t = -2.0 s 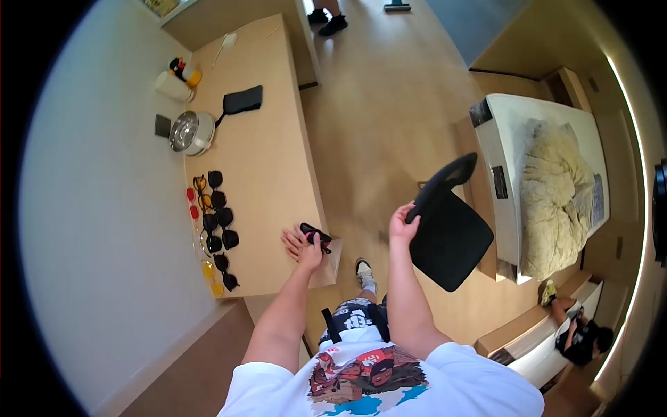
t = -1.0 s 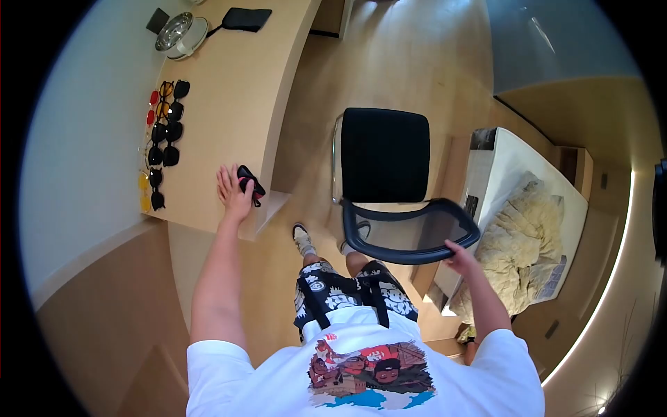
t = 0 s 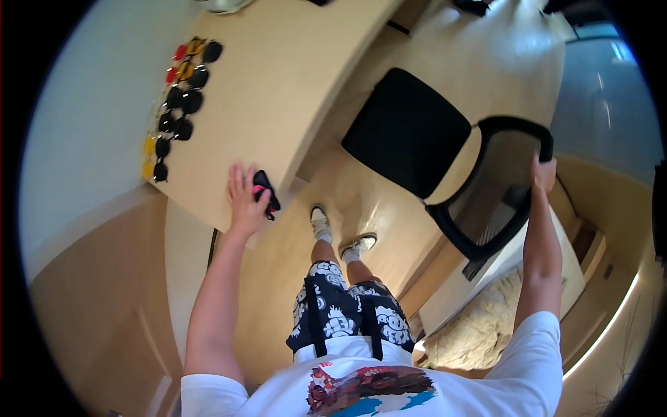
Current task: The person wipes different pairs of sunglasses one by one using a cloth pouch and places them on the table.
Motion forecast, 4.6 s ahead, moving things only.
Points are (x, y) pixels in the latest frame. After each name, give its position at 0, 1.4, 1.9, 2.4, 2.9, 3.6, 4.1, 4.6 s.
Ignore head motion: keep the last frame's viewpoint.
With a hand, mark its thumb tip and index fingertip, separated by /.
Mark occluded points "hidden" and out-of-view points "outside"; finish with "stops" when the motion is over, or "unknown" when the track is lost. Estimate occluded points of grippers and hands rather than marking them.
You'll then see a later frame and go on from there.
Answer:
black office chair: (438, 156) (442, 99) hidden hidden hidden hidden hidden hidden
pink and dark gray cloth pouch: (266, 194) (258, 247) (249, 240) (295, 39) (251, 66) (216, 73) (194, 82) (228, 89)
left hand: (268, 191)/(253, 165) (261, 253)/(241, 228) (252, 245)/(229, 227) (288, 35)/(275, 40) (224, 55)/(226, 65) (183, 96)/(187, 88) (146, 142)/(145, 129) (168, 122)/(188, 88)
right hand: (534, 149)/(548, 159) outside outside outside outside (220, 18)/(223, 30) (250, 3)/(266, 17) (256, 67)/(232, 63)

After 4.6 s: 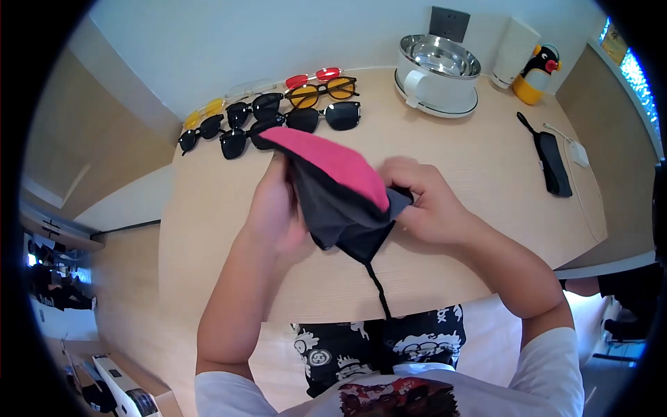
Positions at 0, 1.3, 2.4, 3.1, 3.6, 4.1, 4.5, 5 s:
pink and dark gray cloth pouch: (339, 193) (357, 177) (372, 186) (413, 162) (425, 157) (438, 152) (453, 146) (444, 165)
black sunglasses with gold chain arms: (322, 117) (322, 117) (322, 117) (322, 117) (328, 122) (341, 144) (345, 148) (356, 168)
left hand: (274, 142)/(320, 143) (339, 176)/(300, 120) (337, 178)/(325, 169) (389, 185)/(377, 143) (328, 130)/(331, 109) (335, 165)/(335, 134) (332, 169)/(329, 143) (343, 189)/(339, 142)
right hand: (378, 210)/(369, 179) (424, 160)/(410, 130) (436, 144)/(438, 129) (411, 149)/(419, 131) (423, 152)/(437, 129) (431, 161)/(435, 132) (463, 151)/(451, 124) (458, 168)/(451, 138)

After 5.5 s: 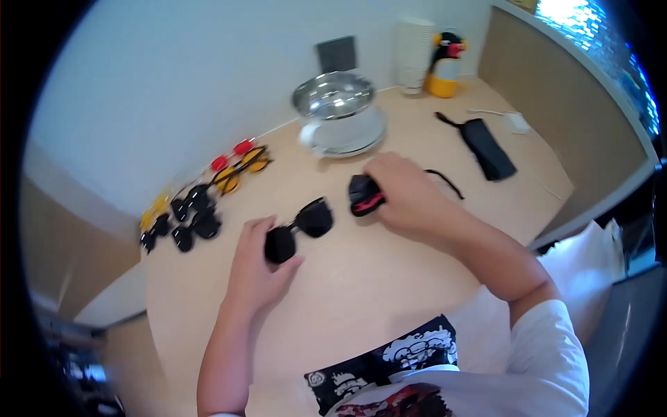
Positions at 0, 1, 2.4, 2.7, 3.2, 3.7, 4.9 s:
pink and dark gray cloth pouch: (366, 196) (365, 176) (392, 180) stops
black sunglasses with gold chain arms: (297, 228) (313, 223) (287, 208) (314, 256) (337, 255) (302, 250) (309, 241)
left hand: (289, 261)/(271, 222) (309, 252)/(295, 222) (303, 252)/(259, 214) (326, 282)/(280, 228) (312, 263)/(310, 251) (250, 239)/(253, 239) (266, 241)/(266, 241)
right hand: (380, 201)/(374, 181) (381, 191)/(376, 162) (312, 229)/(306, 228) (325, 235)/(327, 235) (353, 198)/(358, 192) (342, 209)/(350, 210) (423, 140)/(431, 122)

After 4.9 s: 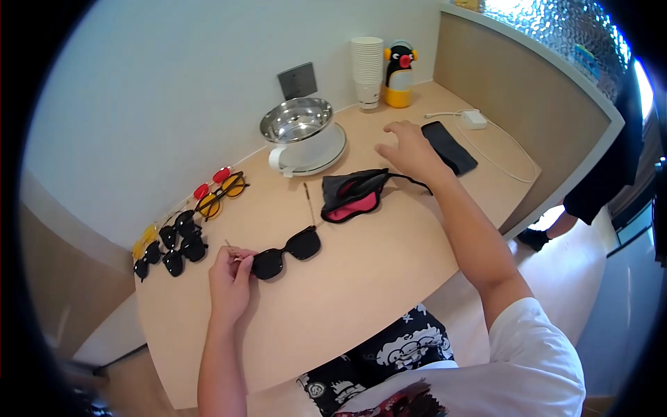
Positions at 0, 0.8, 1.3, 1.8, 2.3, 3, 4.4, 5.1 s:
pink and dark gray cloth pouch: (352, 195) (356, 190) (307, 261) (306, 256) (309, 243) (297, 263) (427, 211) (484, 194)
black sunglasses with gold chain arms: (286, 252) (262, 245) (277, 256) (292, 260) (291, 257) (276, 263) (414, 205) (475, 178)
large black sunglasses: (184, 254) (184, 254) (184, 254) (184, 254) (184, 254) (184, 254) (327, 252) (414, 216)
large black sunglasses: (178, 229) (178, 229) (178, 229) (178, 229) (178, 229) (178, 229) (303, 223) (396, 187)
small black sunglasses: (147, 261) (147, 261) (147, 261) (147, 261) (147, 261) (153, 255) (252, 262) (318, 236)
yellow rimless sunglasses: (144, 242) (144, 242) (144, 242) (144, 242) (144, 242) (147, 236) (258, 223) (369, 181)
clear wire-frame glasses: (174, 212) (174, 212) (174, 212) (174, 212) (174, 212) (174, 212) (259, 201) (300, 215)
black-framed orange-lens sunglasses: (222, 195) (222, 195) (222, 195) (222, 195) (222, 195) (222, 195) (284, 184) (280, 186)
left hand: (247, 256)/(247, 256) (235, 262)/(233, 261) (253, 272)/(248, 269) (267, 273)/(266, 268) (264, 275)/(258, 265) (146, 236)/(142, 231) (295, 233)/(253, 217) (375, 185)/(340, 168)
right hand: (379, 149)/(386, 131) (368, 190)/(352, 173) (321, 259)/(292, 244) (322, 254)/(296, 237) (324, 245)/(299, 227) (315, 270)/(268, 251) (432, 220)/(427, 192) (482, 191)/(489, 172)

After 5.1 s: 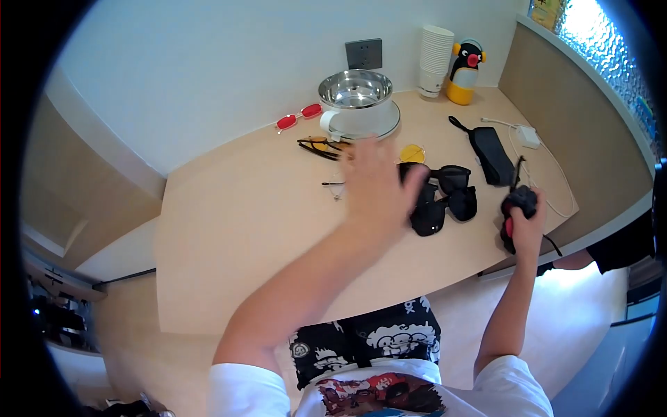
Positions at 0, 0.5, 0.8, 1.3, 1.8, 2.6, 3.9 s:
pink and dark gray cloth pouch: (518, 212) (512, 220) (511, 221) (463, 256) (482, 208) (318, 218) (308, 204)
black sunglasses with gold chain arms: (514, 193) (510, 197) (508, 198) (448, 239) (473, 186) (286, 215) (293, 200)
large black sunglasses: (445, 210) (445, 210) (445, 210) (448, 210) (462, 179) (458, 185) (458, 185)
large black sunglasses: (436, 176) (436, 176) (436, 176) (443, 176) (461, 157) (447, 155) (447, 155)
small black sunglasses: (349, 201) (399, 196) (399, 196) (406, 211) (444, 194) (430, 188) (430, 188)
yellow rimless sunglasses: (411, 163) (411, 163) (411, 163) (413, 162) (446, 148) (436, 142) (436, 142)
clear wire-frame glasses: (336, 189) (336, 189) (336, 189) (376, 198) hidden hidden hidden
red-lens sunglasses: (299, 116) (300, 116) (308, 134) (375, 167) (387, 163) (406, 157) (406, 157)
black-framed orange-lens sunglasses: (324, 147) (324, 147) (325, 153) (379, 173) (427, 153) (420, 152) (420, 152)
left hand: (415, 168)/(386, 143) (301, 123)/(294, 110) (301, 141)/(297, 135) (387, 206)/(371, 168) (435, 183)/(412, 140) (267, 209)/(265, 211) (271, 226)/(265, 226)
right hand: (517, 207)/(528, 191) (507, 220)/(523, 203) (504, 220)/(520, 203) (454, 262)/(470, 232) (478, 209)/(487, 185) (330, 223)/(304, 202) (316, 224)/(304, 199)

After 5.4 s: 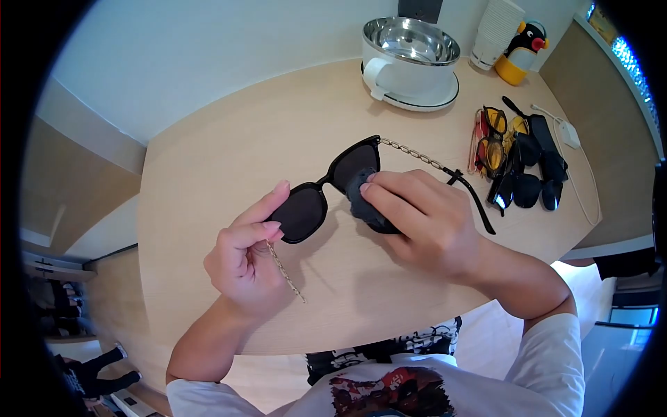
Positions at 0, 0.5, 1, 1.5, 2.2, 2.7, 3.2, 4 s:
pink and dark gray cloth pouch: (370, 203) (377, 196) (379, 199) (351, 219) (350, 230) (353, 234) (347, 245) (405, 209)
black sunglasses with gold chain arms: (327, 186) (324, 186) (322, 185) (350, 188) (346, 187) (354, 195) (353, 201) (359, 209)
left hand: (263, 221)/(269, 229) (261, 219)/(265, 229) (253, 218)/(259, 226) (300, 225)/(305, 226) (295, 227)/(301, 230) (300, 235)/(307, 238) (297, 233)/(306, 237) (275, 224)/(277, 215)
right hand: (389, 222)/(370, 190) (394, 217)/(378, 179) (390, 216)/(377, 177) (366, 245)/(351, 214) (366, 252)/(352, 231) (369, 257)/(357, 225) (372, 267)/(351, 243) (361, 223)/(351, 192)

